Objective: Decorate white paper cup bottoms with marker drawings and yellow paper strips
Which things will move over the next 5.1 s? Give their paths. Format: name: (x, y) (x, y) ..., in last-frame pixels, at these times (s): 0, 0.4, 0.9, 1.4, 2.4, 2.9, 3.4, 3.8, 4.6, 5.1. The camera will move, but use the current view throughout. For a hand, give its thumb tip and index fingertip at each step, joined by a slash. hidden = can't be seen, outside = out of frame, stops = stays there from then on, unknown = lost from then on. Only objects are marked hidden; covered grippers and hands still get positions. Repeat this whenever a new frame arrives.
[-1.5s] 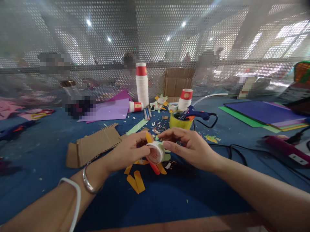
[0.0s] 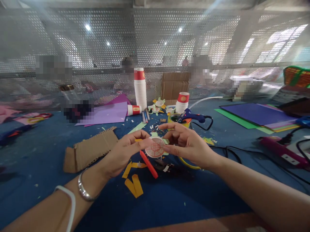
white cup bottom with red grid drawing and paper strips: (155, 148) (155, 150) (156, 152) (156, 152) (152, 138) (155, 137) (159, 145) (160, 147) (159, 146) (157, 143)
left hand: (155, 140)/(150, 145) (157, 144)/(154, 149) (157, 147)/(156, 150) (157, 148)/(156, 149) (152, 136)/(150, 138) (156, 140)/(154, 139) (160, 147)/(160, 145) (160, 149)/(161, 148) (161, 149)/(162, 148) (159, 147)/(160, 145)
right hand: (162, 149)/(159, 129) (163, 146)/(159, 132) (164, 145)/(160, 133) (164, 146)/(159, 133) (167, 134)/(164, 131) (168, 131)/(168, 133) (167, 133)/(167, 138) (166, 138)/(165, 142) (165, 139)/(164, 140) (163, 149)/(156, 138)

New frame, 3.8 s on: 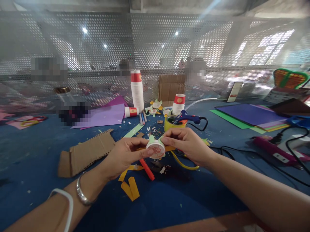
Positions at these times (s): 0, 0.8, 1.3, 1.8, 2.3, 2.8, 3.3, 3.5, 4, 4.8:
white cup bottom with red grid drawing and paper strips: (155, 149) (155, 148) (153, 145) (153, 146) (153, 146) (151, 143) (147, 135) (147, 135) (145, 132) (146, 131)
left hand: (156, 151)/(157, 149) (157, 151)/(158, 149) (155, 148)/(156, 147) (154, 149)/(155, 148) (154, 148)/(155, 149) (152, 143)/(153, 143) (148, 136)/(147, 135) (147, 136)/(146, 136) (144, 132)/(143, 135) (143, 130)/(146, 130)
right hand: (161, 140)/(161, 144) (160, 140)/(160, 142) (159, 150)/(152, 140) (158, 153)/(151, 143) (160, 150)/(155, 140) (163, 146)/(157, 135) (162, 137)/(162, 132) (159, 140)/(157, 139) (161, 140)/(159, 139) (153, 143)/(158, 148)

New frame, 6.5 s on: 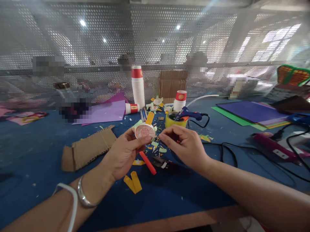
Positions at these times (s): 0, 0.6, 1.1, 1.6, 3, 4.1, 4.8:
white cup bottom with red grid drawing and paper strips: (145, 133) (142, 135) (143, 135) (143, 135) (144, 133) (148, 136) (144, 114)
left hand: (154, 137)/(147, 131) (152, 133)/(147, 131) (149, 131)/(145, 131) (147, 129)/(144, 132) (148, 131)/(146, 131) (152, 134)/(149, 133) (138, 127)/(135, 126)
right hand: (160, 135)/(161, 140) (151, 146)/(154, 153) (153, 144)/(158, 150) (154, 143)/(159, 150) (158, 143)/(161, 147) (156, 139)/(157, 138) (150, 114)/(153, 118)

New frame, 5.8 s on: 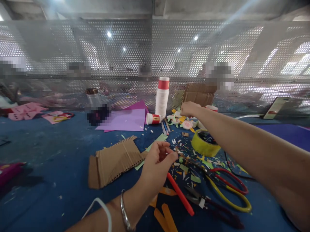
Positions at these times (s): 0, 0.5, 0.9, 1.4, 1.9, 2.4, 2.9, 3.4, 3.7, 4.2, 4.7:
white cup bottom with yellow and green paper strips: hidden hidden hidden hidden hidden hidden hidden hidden (185, 120) (170, 141) (183, 159)
left hand: (177, 151)/(170, 146) (182, 155)/(174, 149) (180, 154)/(174, 150) (181, 156)/(175, 150) (181, 157)/(176, 151) (181, 158)/(176, 152) (182, 159)/(178, 154) (183, 162)/(180, 157) (178, 155)/(173, 148) (170, 143)/(164, 140) (184, 160)/(178, 143)

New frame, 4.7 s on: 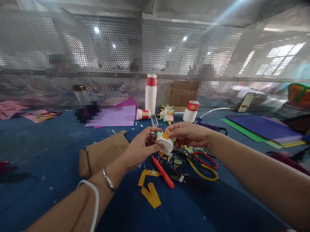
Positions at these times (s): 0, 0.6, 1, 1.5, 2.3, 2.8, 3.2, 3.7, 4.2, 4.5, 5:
white cup bottom with yellow and green paper strips: (165, 144) (176, 158) (157, 138) (156, 137) (162, 164) stops
orange-red marker: (163, 172) (163, 172) (163, 172) (167, 176) (180, 150) (171, 156) (169, 157) (174, 156) (178, 156) (172, 156) (171, 151)
left hand: (165, 145)/(162, 132) (179, 158)/(173, 154) (161, 136)/(159, 135) (162, 137)/(158, 135) (164, 169)/(161, 150) (163, 175)/(163, 158) (163, 174)/(163, 159) (163, 176)/(163, 159) stops
right hand: (166, 136)/(169, 137) (177, 142)/(179, 148) (174, 166)/(167, 166) (172, 173)/(168, 173) (180, 152)/(178, 152) (171, 161)/(168, 159) (170, 160)/(165, 157) (174, 160)/(170, 158) (176, 158)/(176, 162) (171, 154)/(170, 158) (171, 151)/(168, 153)

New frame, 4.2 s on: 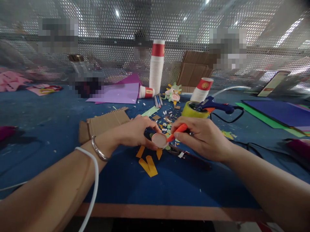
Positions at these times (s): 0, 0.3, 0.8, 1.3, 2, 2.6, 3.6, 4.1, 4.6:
orange-red marker: (177, 131) (171, 131) (170, 126) (170, 131) (176, 129) (172, 130) (172, 128) (174, 129) (175, 129)
right hand: (175, 132)/(174, 137) (170, 129)/(169, 132) (170, 126)/(167, 128) (170, 130)/(166, 131) (176, 127)/(173, 130) (172, 129)/(169, 131) (173, 127)/(169, 129) (174, 129)/(171, 131) (176, 128)/(172, 130)

